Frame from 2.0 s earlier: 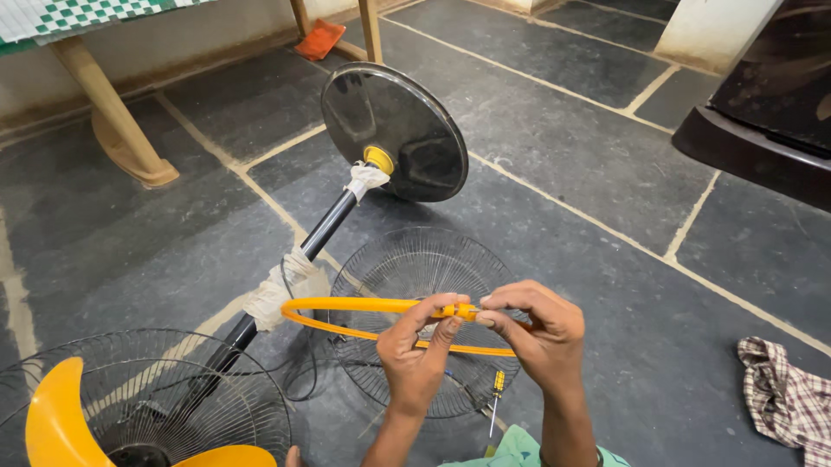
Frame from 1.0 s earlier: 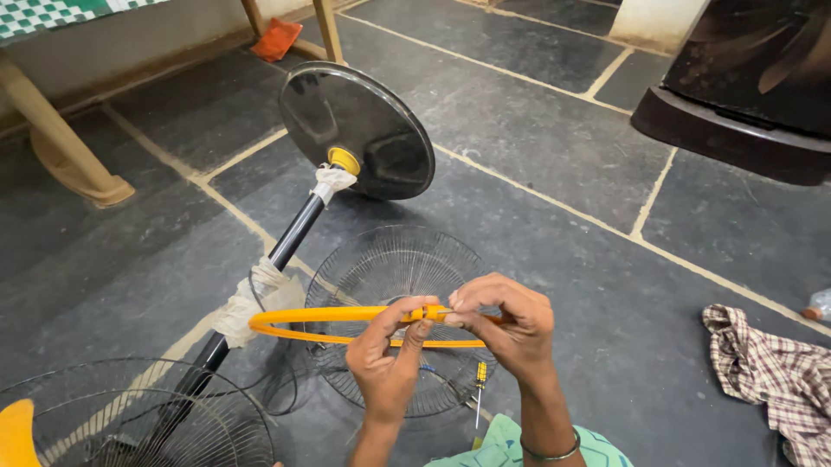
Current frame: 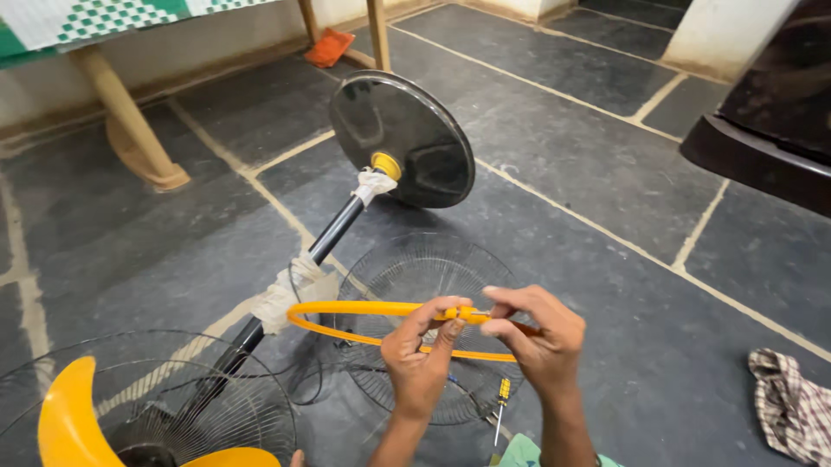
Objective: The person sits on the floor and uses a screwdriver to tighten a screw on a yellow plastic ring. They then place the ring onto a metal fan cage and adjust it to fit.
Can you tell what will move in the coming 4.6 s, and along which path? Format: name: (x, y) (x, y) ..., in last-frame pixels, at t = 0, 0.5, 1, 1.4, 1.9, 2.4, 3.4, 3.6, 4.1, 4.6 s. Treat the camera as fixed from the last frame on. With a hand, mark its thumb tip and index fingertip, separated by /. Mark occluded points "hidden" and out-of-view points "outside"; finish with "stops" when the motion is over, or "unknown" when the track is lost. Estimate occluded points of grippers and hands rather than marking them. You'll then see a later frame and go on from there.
right hand: (478, 319)/(491, 292) (485, 316)/(492, 312) (482, 314)/(493, 308) (481, 320)/(493, 310) (477, 320)/(492, 307) (476, 326)/(493, 312) (475, 324)/(486, 310) (472, 332)/(488, 303) (475, 324)/(488, 314) (476, 329)/(494, 314)

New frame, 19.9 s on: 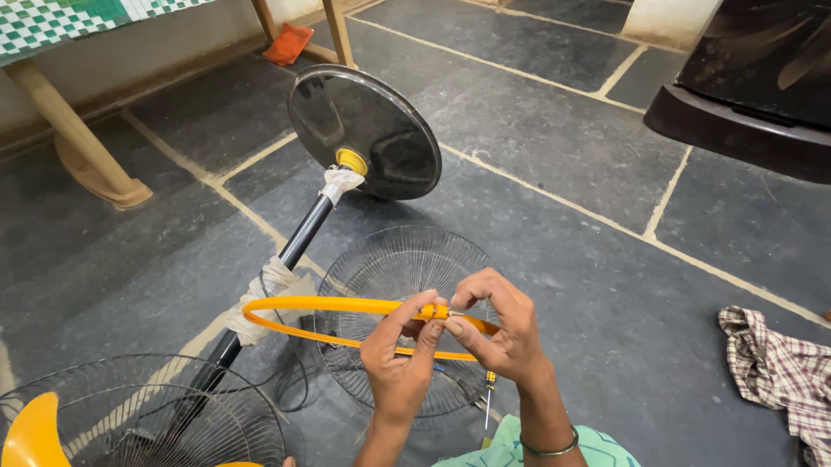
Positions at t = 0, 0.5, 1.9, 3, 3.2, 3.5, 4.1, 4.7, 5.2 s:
left hand: (441, 319)/(429, 294) (440, 319)/(429, 296) (437, 317)/(425, 291) (440, 320)/(420, 285) (431, 318)/(403, 295) (432, 317)/(410, 302) (435, 321)/(415, 305) (432, 318)/(415, 304) (434, 317)/(405, 291)
right hand: (446, 321)/(462, 302) (443, 323)/(458, 307) (447, 315)/(458, 305) (450, 305)/(456, 302) (446, 317)/(456, 302) (442, 313)/(452, 302) (448, 317)/(457, 304) (438, 305)/(450, 301) (450, 318)/(458, 302)

